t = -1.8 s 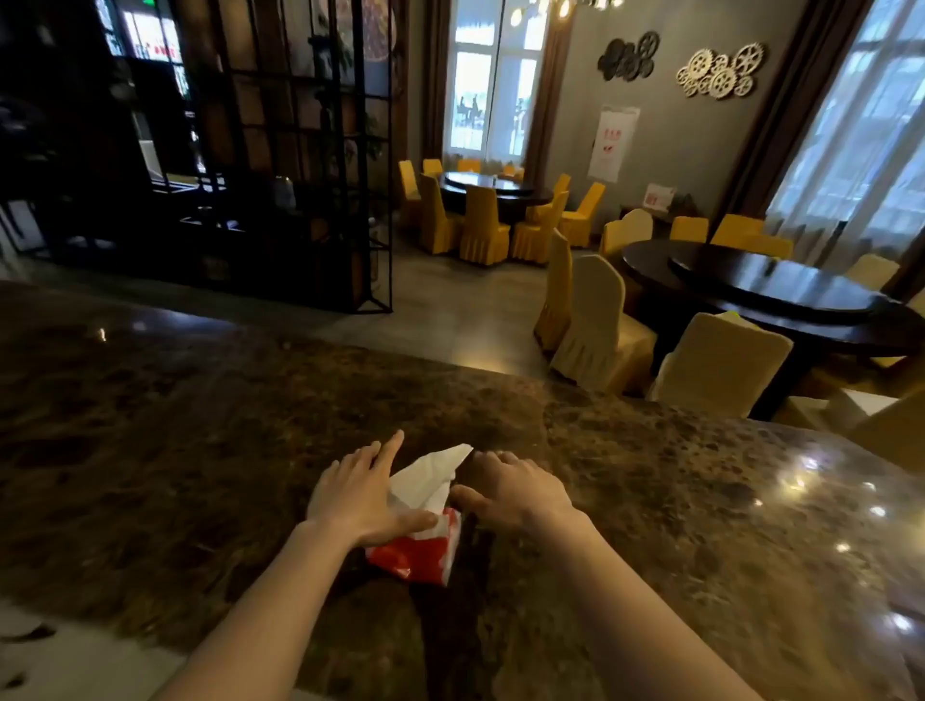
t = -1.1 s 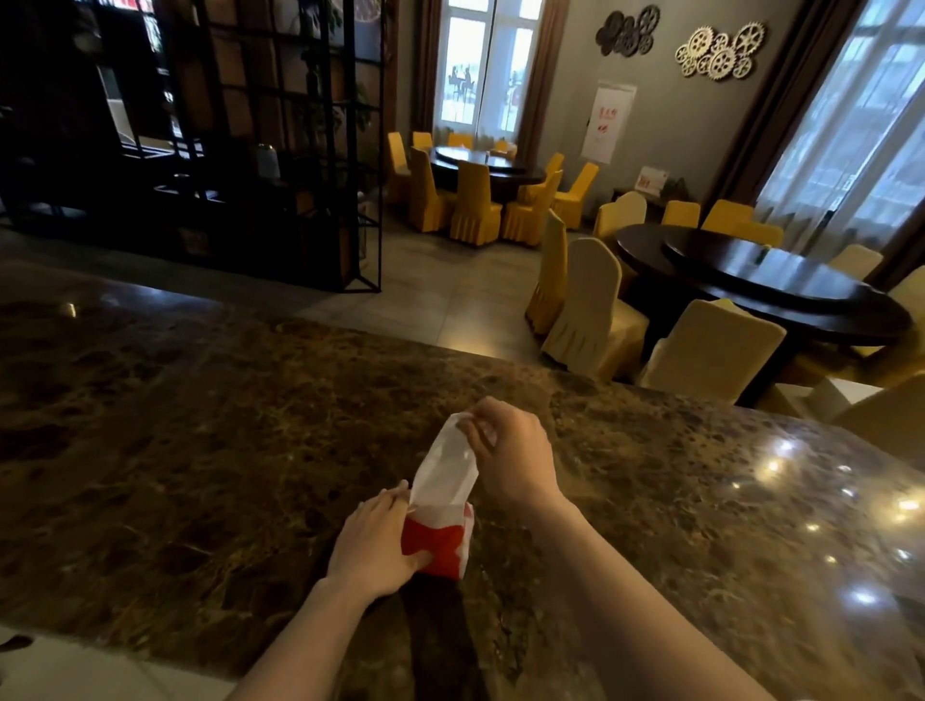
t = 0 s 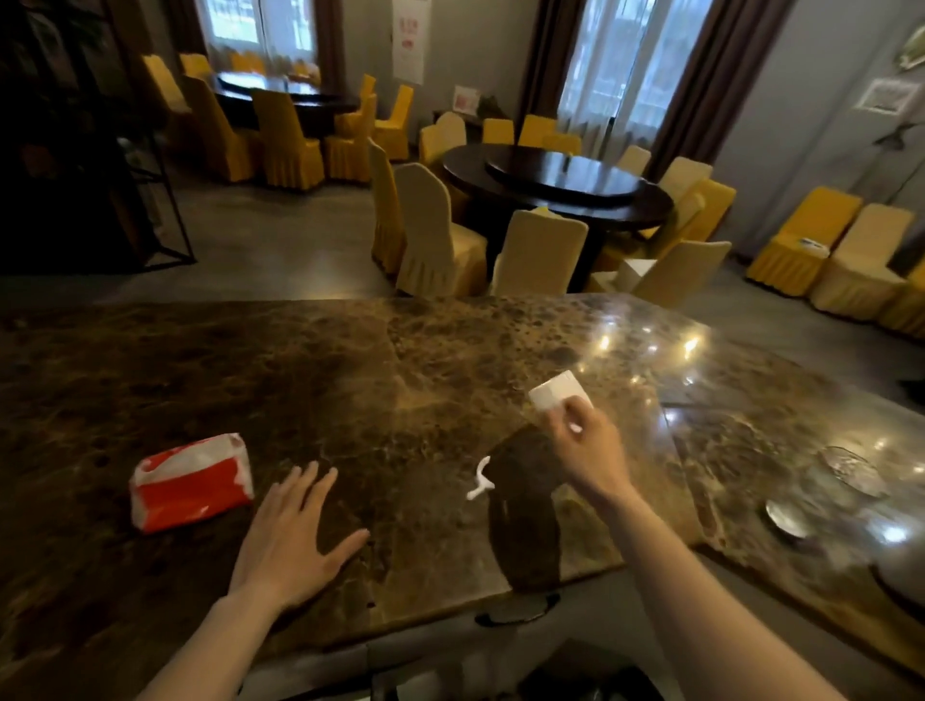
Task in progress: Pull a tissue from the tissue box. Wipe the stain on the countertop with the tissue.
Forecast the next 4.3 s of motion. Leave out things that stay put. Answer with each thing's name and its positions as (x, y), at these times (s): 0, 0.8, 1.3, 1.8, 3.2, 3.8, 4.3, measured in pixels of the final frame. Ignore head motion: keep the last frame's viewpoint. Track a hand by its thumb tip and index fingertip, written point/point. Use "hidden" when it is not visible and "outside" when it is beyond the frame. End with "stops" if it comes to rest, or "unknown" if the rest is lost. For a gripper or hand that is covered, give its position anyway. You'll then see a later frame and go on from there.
white paper tissue: (561, 396) (510, 460) (528, 468) (565, 484) (514, 484) (523, 488) (424, 508)
right hand: (549, 411)/(546, 421) (501, 478)/(505, 445) (519, 483)/(526, 450) (572, 496)/(563, 467) (533, 507)/(524, 494) (522, 511)/(520, 505) (424, 568)/(420, 534)

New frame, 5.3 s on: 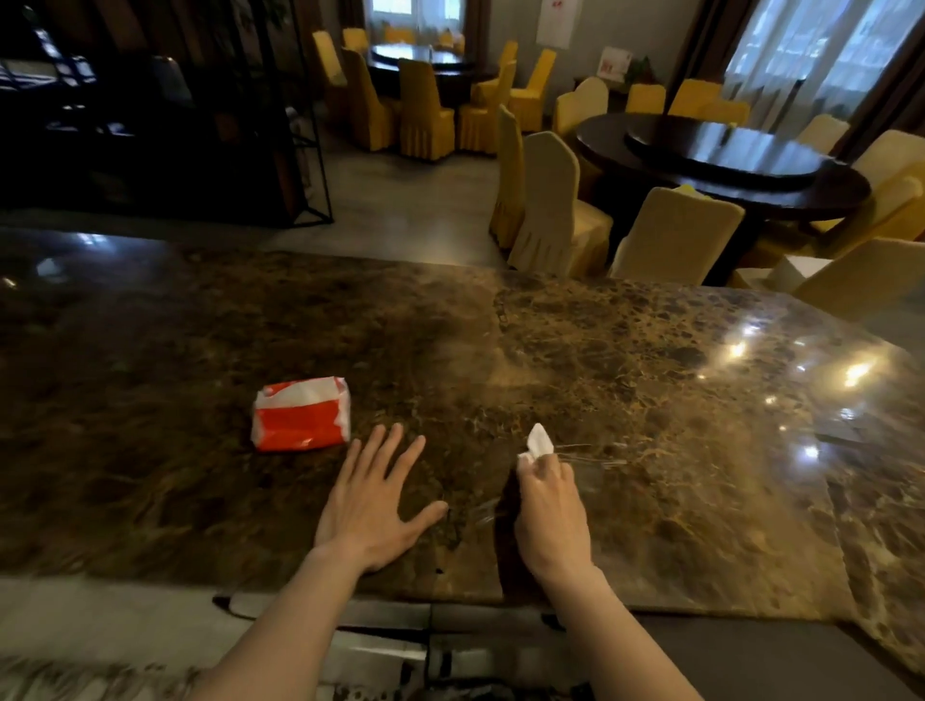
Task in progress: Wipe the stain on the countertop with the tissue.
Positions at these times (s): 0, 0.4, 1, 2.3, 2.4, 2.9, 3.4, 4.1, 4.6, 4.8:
white paper tissue: (538, 445) (537, 451) (554, 436) (623, 430) (583, 436) (601, 433) (603, 435) (608, 459) (442, 496) (502, 447)
left hand: (442, 498)/(417, 432) (433, 500)/(400, 432) (443, 510)/(400, 431) (453, 508)/(405, 426) (454, 510)/(406, 426) (453, 512)/(406, 427) (451, 512)/(401, 425) (448, 514)/(402, 427) (431, 539)/(389, 431) (431, 539)/(389, 432)
right hand: (526, 492)/(523, 453) (540, 491)/(530, 478) (557, 461)/(549, 457) (622, 448)/(615, 447) (580, 454)/(574, 453) (597, 453)/(591, 447) (611, 448)/(606, 437) (612, 480)/(600, 472) (440, 514)/(430, 488) (500, 463)/(491, 447)

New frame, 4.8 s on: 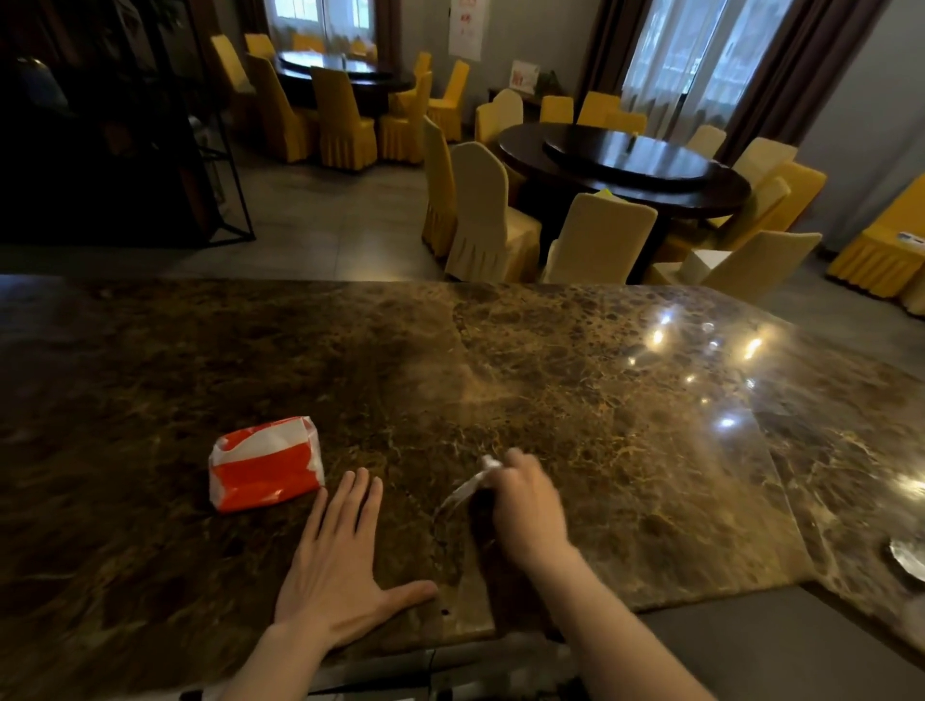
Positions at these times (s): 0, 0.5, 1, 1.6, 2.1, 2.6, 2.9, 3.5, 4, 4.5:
white paper tissue: (490, 467) (479, 487) (526, 446) (514, 448) (486, 452) (468, 465) (463, 504) (516, 492) (506, 506) (471, 537)
right hand: (490, 484)/(479, 468) (496, 498)/(477, 491) (536, 449)/(529, 440) (518, 450)/(514, 454) (493, 460)/(485, 459) (474, 483)/(467, 473) (476, 528)/(468, 518) (533, 503)/(518, 504) (520, 518)/(507, 520) (480, 563)/(467, 542)

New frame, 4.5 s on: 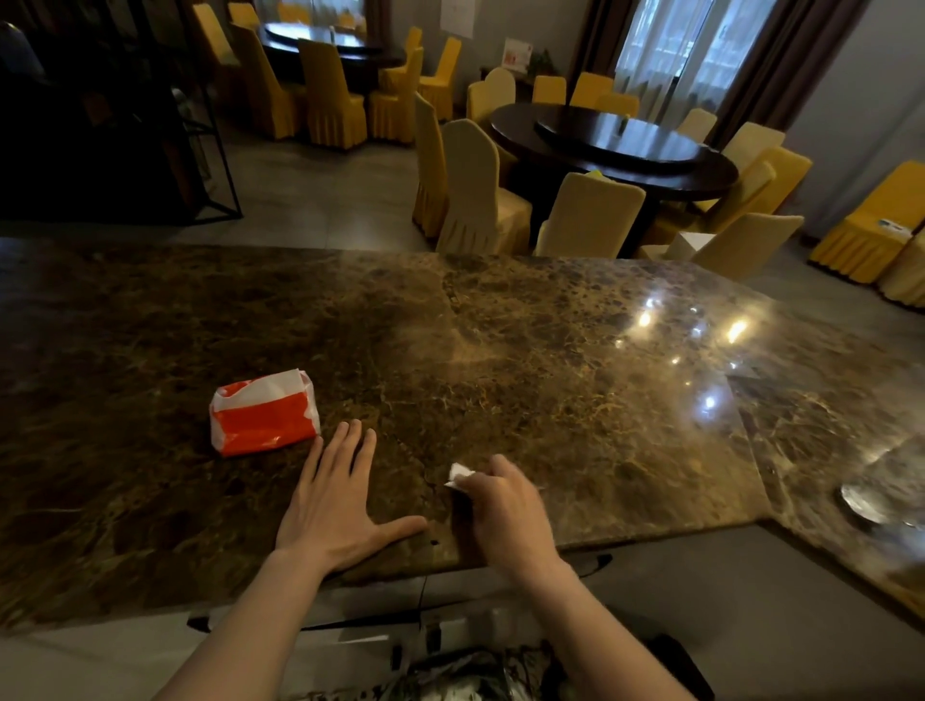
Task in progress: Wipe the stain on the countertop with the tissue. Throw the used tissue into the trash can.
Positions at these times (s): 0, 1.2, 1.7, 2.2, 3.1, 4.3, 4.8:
white paper tissue: (460, 477) (485, 403) (431, 460) (453, 477) (528, 474) outside hidden
left hand: (425, 514)/(368, 422) (430, 513)/(368, 417) (429, 512)/(368, 417) (427, 512)/(367, 415) (425, 511)/(370, 418) (402, 514)/(352, 438) (401, 513)/(352, 438)
right hand: (468, 500)/(456, 482) (498, 419)/(481, 414) (446, 475)/(426, 464) (464, 495)/(447, 480) (544, 482)/(531, 466) outside outside

